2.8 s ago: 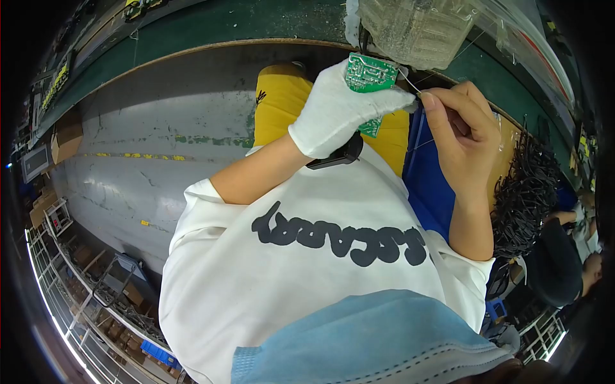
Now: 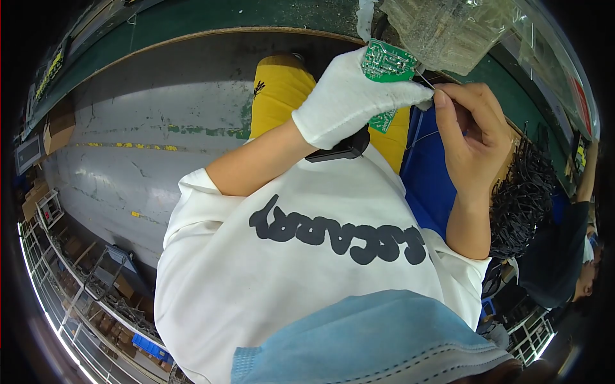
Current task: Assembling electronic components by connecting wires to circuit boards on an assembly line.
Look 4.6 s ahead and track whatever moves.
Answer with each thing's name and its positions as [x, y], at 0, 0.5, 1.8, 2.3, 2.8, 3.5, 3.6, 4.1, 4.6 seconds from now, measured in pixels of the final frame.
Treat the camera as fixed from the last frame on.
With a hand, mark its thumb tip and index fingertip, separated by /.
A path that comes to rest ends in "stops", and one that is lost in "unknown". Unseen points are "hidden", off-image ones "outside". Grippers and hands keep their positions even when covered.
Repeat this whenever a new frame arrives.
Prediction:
green circuit board with black plug: hidden hidden hidden outside outside [284, 70] [332, 120] [394, 121] [340, 97]
thin silver solder wire: hidden [432, 89] hidden hidden hidden hidden hidden hidden [538, 141]

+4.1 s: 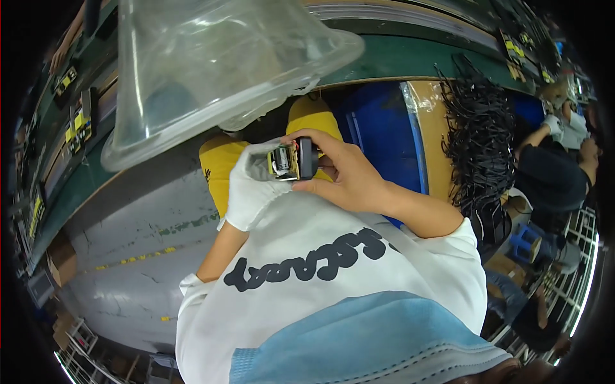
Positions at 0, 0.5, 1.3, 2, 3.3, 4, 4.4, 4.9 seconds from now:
green circuit board with black plug: [290, 160] [235, 170] [262, 162] [270, 164] [281, 156] [280, 159] stops
thin silver solder wire: hidden [456, 74] [471, 126] [500, 138] [360, 138] [352, 124] [350, 120] [345, 121]
black cable with strain relief: hidden hidden hidden [559, 110] [308, 165] [306, 166] [307, 159] [303, 154]
left hand: [297, 184]/[274, 142] [243, 184]/[222, 140] [255, 174]/[251, 136] [267, 177]/[260, 139] [292, 175]/[278, 126] [291, 178]/[280, 131] [289, 176]/[278, 133] [288, 174]/[272, 133]
right hand: [300, 184]/[295, 136] [439, 85]/[447, 85] [466, 79]/[472, 80] [558, 103]/[560, 105] [314, 172]/[316, 164] [311, 163]/[310, 170] [311, 153]/[313, 167] [308, 148]/[309, 165]

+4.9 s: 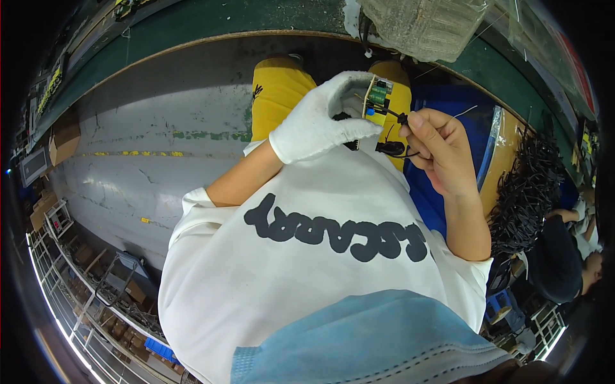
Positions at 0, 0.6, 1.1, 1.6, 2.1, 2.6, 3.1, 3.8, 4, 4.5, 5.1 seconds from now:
green circuit board with black plug: [375, 110] [355, 124] [359, 118] [367, 86] [371, 80] stops
thin silver solder wire: [461, 114] [449, 114] [452, 112] [428, 91] [420, 86] [415, 82] [409, 82] [421, 87] [419, 84] [417, 82] [413, 78]
black cable with strain relief: [403, 120] [396, 109] [394, 106] hidden hidden hidden hidden hidden hidden hidden hidden
left hand: [377, 131]/[374, 81] [372, 123]/[393, 101] [379, 116]/[401, 99] [400, 98]/[397, 77] [410, 98]/[396, 70] [404, 96]/[396, 77] [404, 97]/[396, 81] [411, 96]/[399, 78] [411, 95]/[399, 79] [412, 95]/[397, 74] [411, 93]/[394, 72]
right hand: [413, 117]/[402, 133] [402, 114]/[399, 117] [407, 110]/[399, 109] [431, 104]/[423, 97] [427, 101]/[425, 88] [420, 97]/[419, 85] [413, 95]/[415, 84] [427, 97]/[427, 86] [424, 96]/[425, 83] [423, 95]/[423, 82] [418, 89]/[419, 79]

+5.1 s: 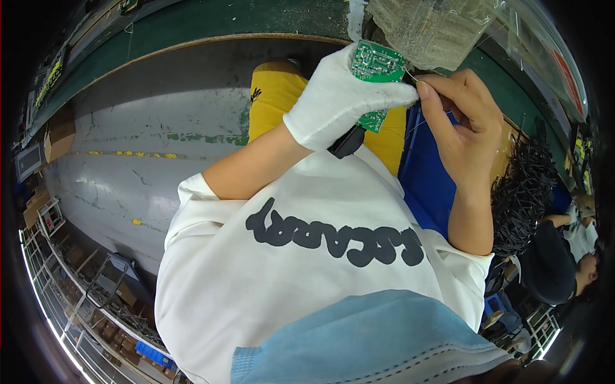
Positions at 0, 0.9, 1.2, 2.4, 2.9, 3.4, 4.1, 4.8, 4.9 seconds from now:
green circuit board with black plug: [376, 81] [362, 89] [288, 94] hidden hidden hidden hidden hidden hidden
green circuit board with black plug: hidden hidden outside hidden outside [237, 73] [364, 123] [335, 110] [333, 110]
thin silver solder wire: [416, 80] [424, 164] hidden hidden hidden hidden hidden [527, 142] [510, 178]
left hand: [414, 93]/[398, 74] [389, 108]/[379, 80] [309, 100]/[314, 50] unknown
right hand: [421, 90]/[422, 80] [448, 163]/[440, 165] [396, 123]/[393, 120] [393, 129]/[386, 123] [384, 131]/[379, 132] [369, 154]/[361, 142] [388, 160]/[418, 107] [519, 144]/[524, 144] [533, 145]/[534, 146]

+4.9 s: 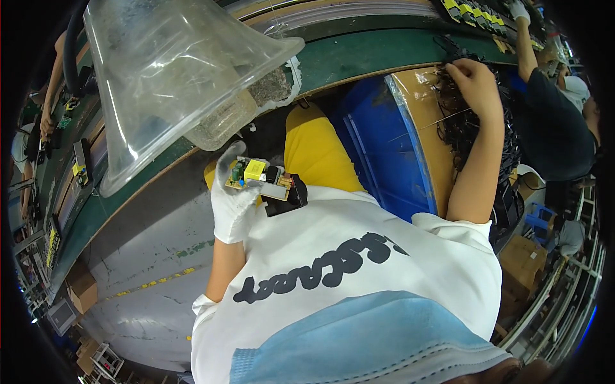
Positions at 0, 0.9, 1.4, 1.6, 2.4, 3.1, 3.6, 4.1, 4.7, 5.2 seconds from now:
green circuit board with black plug: [263, 180] [274, 184] [276, 184] [277, 183] [277, 181] [283, 183] [281, 174] [284, 158] [286, 162] [287, 163]
thin silver solder wire: [454, 115] [462, 126] [460, 121] [467, 118] [470, 114] [483, 111] [351, 171] [312, 195] hidden hidden
black cable with strain relief: hidden hidden hidden [487, 59] [507, 56] [555, 80] [330, 130] [293, 169] stops
left hand: [260, 184]/[241, 147] [270, 185]/[264, 154] [273, 187]/[265, 157] [275, 187]/[267, 155] [269, 182]/[272, 159] [276, 184]/[276, 159] [272, 185]/[269, 153] [273, 181]/[261, 139] [278, 177]/[260, 143] [278, 174]/[262, 146]
right hand: [449, 68]/[453, 66] [464, 89]/[462, 77] [464, 78]/[465, 68] [488, 60]/[493, 53] [510, 55]/[515, 57] [558, 82]/[553, 80] [339, 131]/[337, 130] [302, 176]/[303, 166] stops

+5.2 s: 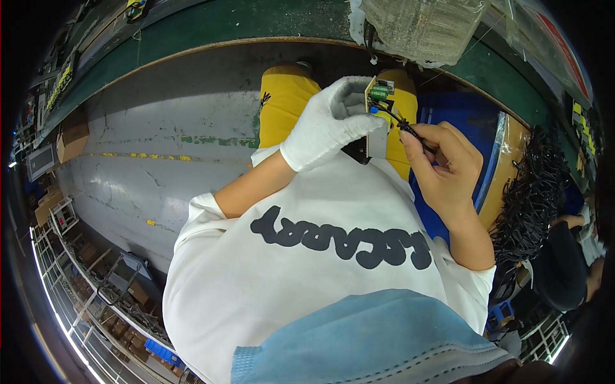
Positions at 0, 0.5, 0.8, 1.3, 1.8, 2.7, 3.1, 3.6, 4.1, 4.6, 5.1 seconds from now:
green circuit board with black plug: [377, 115] [371, 122] [367, 126] [351, 125] [357, 120] [378, 86] [379, 86] [375, 87] [380, 81] stops
thin silver solder wire: hidden hidden hidden [450, 114] [450, 111] [422, 84] [418, 76] [437, 96] [430, 86] [428, 78] [460, 113]
black cable with strain relief: [405, 126] [404, 124] [406, 120] [400, 115] [390, 99] hidden hidden hidden hidden hidden hidden
left hand: [382, 123]/[374, 84] [378, 128]/[375, 94] [378, 127]/[377, 97] [370, 119]/[396, 105] [381, 113]/[404, 101] [417, 99]/[403, 85] [413, 96]/[407, 84] [410, 98]/[403, 89] [419, 89]/[413, 83] stops
right hand: [404, 137]/[414, 132] [408, 137]/[413, 129] [408, 132]/[411, 125] [415, 126]/[410, 130] [421, 111]/[408, 107] [428, 93]/[430, 88] [425, 87]/[426, 81] [443, 103]/[445, 97] [436, 95]/[438, 88] [430, 87]/[432, 78] [456, 118]/[457, 109]

